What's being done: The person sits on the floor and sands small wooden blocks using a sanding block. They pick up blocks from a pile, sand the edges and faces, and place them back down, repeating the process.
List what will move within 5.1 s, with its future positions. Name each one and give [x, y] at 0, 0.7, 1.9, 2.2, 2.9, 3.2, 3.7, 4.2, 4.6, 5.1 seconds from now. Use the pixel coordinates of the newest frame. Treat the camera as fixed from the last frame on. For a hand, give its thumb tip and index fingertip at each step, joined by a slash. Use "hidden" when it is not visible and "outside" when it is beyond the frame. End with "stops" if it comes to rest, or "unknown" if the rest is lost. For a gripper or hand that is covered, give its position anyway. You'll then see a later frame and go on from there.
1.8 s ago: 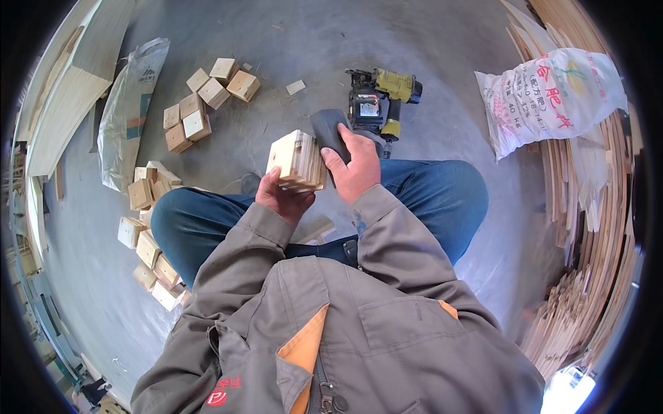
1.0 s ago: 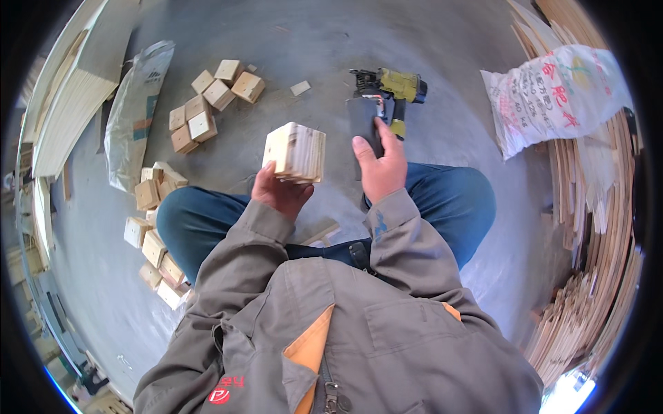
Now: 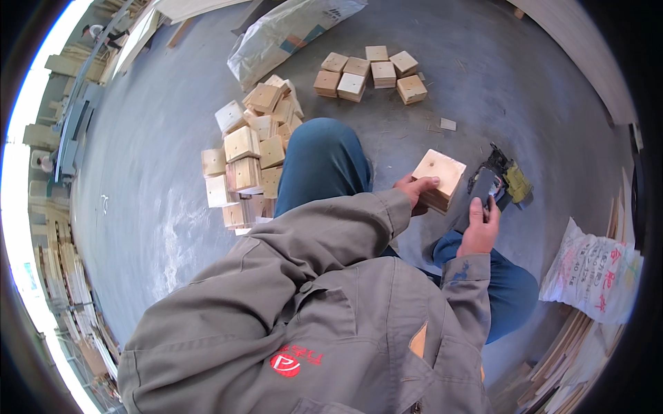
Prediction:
dark sanding block: [481, 194] [476, 196] [459, 203] [454, 202] [452, 203] [450, 203] [447, 205] stops
layered wooden block with a knot: [437, 180] [217, 130] [250, 213] [251, 219] [255, 222] [250, 221] [244, 214] [245, 212] stops
left hand: [436, 179]/[428, 176] [211, 140]/[224, 130] [258, 223]/[260, 221] [260, 230]/[263, 227] [265, 235]/[267, 229] [261, 233]/[270, 226] [260, 218]/[271, 217] stops
right hand: [476, 199]/[487, 195] [478, 198]/[483, 192] [457, 205]/[468, 200] [453, 204]/[465, 198] [451, 206]/[463, 199] [449, 206]/[461, 199] [445, 206]/[460, 198] [444, 208]/[459, 199] stops

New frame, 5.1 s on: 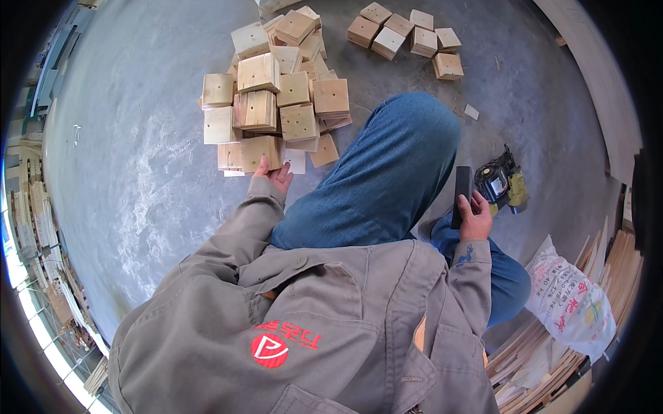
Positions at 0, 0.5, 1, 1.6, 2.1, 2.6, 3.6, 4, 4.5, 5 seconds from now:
dark sanding block: [461, 195] [459, 193] [464, 192] [484, 198] [482, 199] [470, 196] [463, 195] [463, 194] [458, 196] [455, 197]
wooden block with several nail holes: [375, 13] [375, 13] [375, 13] [375, 13] [375, 13] [375, 13] [375, 13] [373, 14] [374, 19] [384, 25]
tan-topped wooden block: [399, 25] [399, 25] [399, 25] [399, 25] [399, 25] [399, 25] [399, 25] [399, 25] [399, 30] [409, 37]
left hand: [263, 157]/[274, 157] [264, 148]/[271, 156] [296, 179]/[294, 180] [324, 123]/[324, 121] [344, 74]/[339, 69] [370, 54]/[348, 29] [363, 20]/[341, 9] [373, 20]/[347, 8] [371, 27]/[352, 13] [378, 36]/[367, 19]
right hand: [461, 197]/[473, 191] [459, 196]/[471, 190] [462, 196]/[476, 191] [488, 203]/[491, 196] [485, 204]/[487, 198] [473, 200]/[474, 197] [468, 195]/[466, 197] [467, 194]/[465, 197] [463, 195]/[461, 200] [460, 196]/[458, 200]

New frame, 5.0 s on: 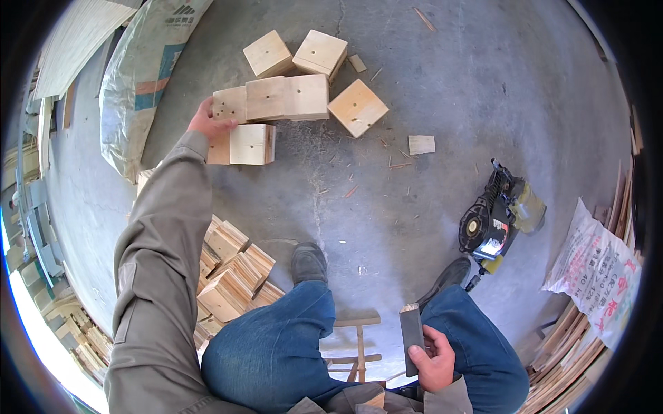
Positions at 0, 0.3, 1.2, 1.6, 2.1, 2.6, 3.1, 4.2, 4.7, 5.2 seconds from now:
dark sanding block: [412, 338] [410, 339] [414, 339] [415, 342] [413, 348] [410, 365] [417, 378] [439, 387] [436, 386] [411, 407]
reddish-topped wooden block: [219, 148] [261, 164] [323, 204] stops
white-topped wooden block: [251, 144] [299, 165] [374, 197] stops
wooden block with several nail holes: [230, 105] [284, 119] [341, 153] stops
tan-topped wooden block: [266, 98] [328, 118] [386, 147] stops
pale pinkish wooden block: [307, 96] [371, 122] [423, 146] stops
orange-streaked wooden block: [357, 108] [412, 118] [457, 138] stops
yellowish wooden block: [267, 54] [267, 54] [267, 54] [283, 80] [304, 117] [296, 148] stops
cream layered wooden block: [320, 55] [320, 55] [320, 55] [329, 60] [336, 91] [326, 105] [427, 409] [414, 379] [407, 395] [394, 372]
small thin wood scrap: [422, 145] [430, 149] [462, 171] stops
left hand: [236, 121]/[217, 99] [275, 148]/[263, 107] [285, 74]/[293, 23] [295, 81]/[322, 34] [311, 109]/[323, 66] [318, 123]/[293, 79] outside/[388, 312] [385, 375]/[399, 352] [383, 385]/[417, 368] [374, 370]/[397, 343]
right hand: [412, 349]/[423, 328] [409, 349]/[422, 328] [413, 352]/[425, 330] [415, 354]/[425, 333] [411, 364]/[421, 341] [405, 381]/[422, 354] [411, 392]/[435, 364] [448, 395]/[450, 375] [440, 397]/[448, 372] [397, 412]/[432, 403]

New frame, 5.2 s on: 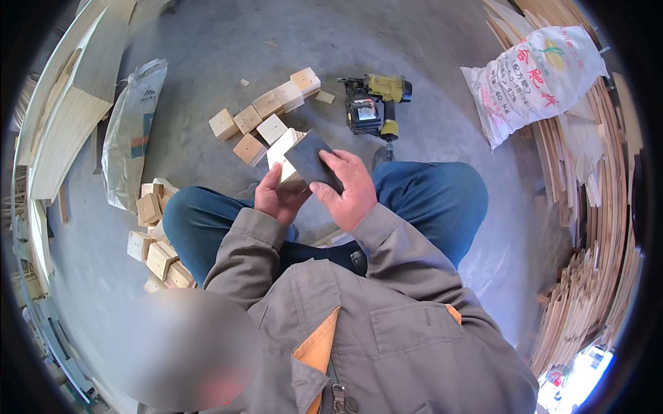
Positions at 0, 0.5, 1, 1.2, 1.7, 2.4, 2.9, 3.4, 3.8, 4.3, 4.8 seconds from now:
dark sanding block: [313, 165] [306, 169] [310, 163] [304, 162] [361, 149] [300, 168] [368, 144] [335, 152] [316, 149] [328, 151] [337, 149]
cream layered wooden block: [288, 155] [287, 150] [288, 150] [284, 161] [296, 159] [287, 149] [306, 156] [299, 158] [290, 153] [295, 155] [305, 161]
right hand: [316, 187]/[326, 153] [312, 194]/[319, 160] [313, 187]/[323, 153] [309, 188]/[316, 154] [358, 150]/[368, 138] [306, 195]/[315, 154] [361, 148]/[378, 136] [330, 161]/[344, 137] [319, 176]/[330, 141] [326, 168]/[339, 139] [331, 161]/[343, 138]

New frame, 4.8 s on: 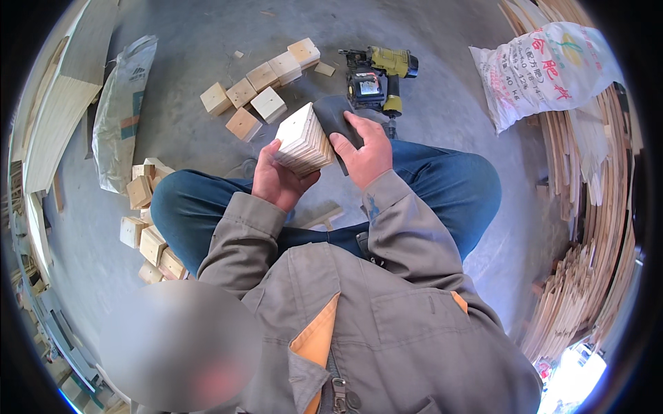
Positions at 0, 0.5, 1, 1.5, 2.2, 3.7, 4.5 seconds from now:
dark sanding block: [339, 128] [345, 130] [348, 128] [351, 127] [317, 128] [360, 122] [367, 140]
cream layered wooden block: [304, 140] [304, 141] [283, 129] [286, 133] [284, 134] [214, 236] [252, 195]
left hand: [274, 140]/[301, 136] [279, 142]/[302, 138] [274, 141]/[285, 137] [273, 140]/[286, 138] [277, 140]/[294, 135] [215, 251]/[208, 240] [253, 199]/[244, 202]
right hand: [331, 141]/[345, 116] [337, 139]/[353, 114] [344, 135]/[361, 113] [345, 134]/[364, 113] [322, 155]/[330, 117] [357, 128]/[372, 105] [363, 145]/[383, 124]

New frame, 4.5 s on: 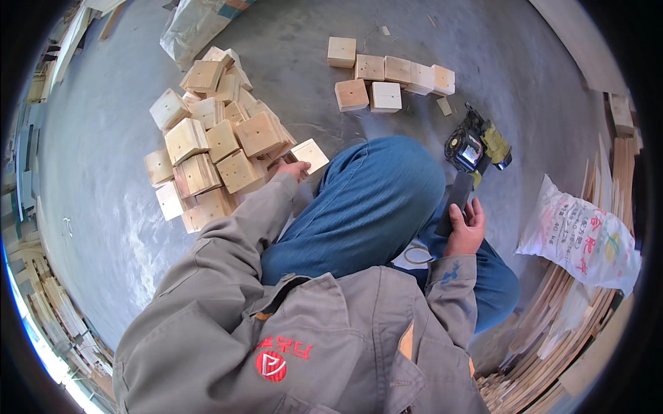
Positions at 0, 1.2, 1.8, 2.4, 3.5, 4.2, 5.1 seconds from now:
dark sanding block: [456, 202] [442, 195] [438, 199] [433, 201] [477, 205] [473, 205] [456, 196]
reddish-topped wooden block: [351, 95] [351, 95] [351, 95] [351, 96] [454, 162] [432, 183] [427, 165]
cream layered wooden block: [308, 158] [294, 157] hidden hidden hidden hidden hidden
left hand: [308, 164]/[293, 159] [307, 174]/[309, 164] [330, 138]/[330, 101] [340, 111]/[337, 79] [431, 165]/[436, 125] [415, 167]/[419, 155] [427, 158]/[423, 147]
right hand: [453, 206]/[472, 198] [435, 205]/[455, 191] [433, 205]/[453, 191] [427, 209]/[446, 195] [480, 213]/[484, 196] [478, 212]/[479, 194] [450, 202]/[467, 189]

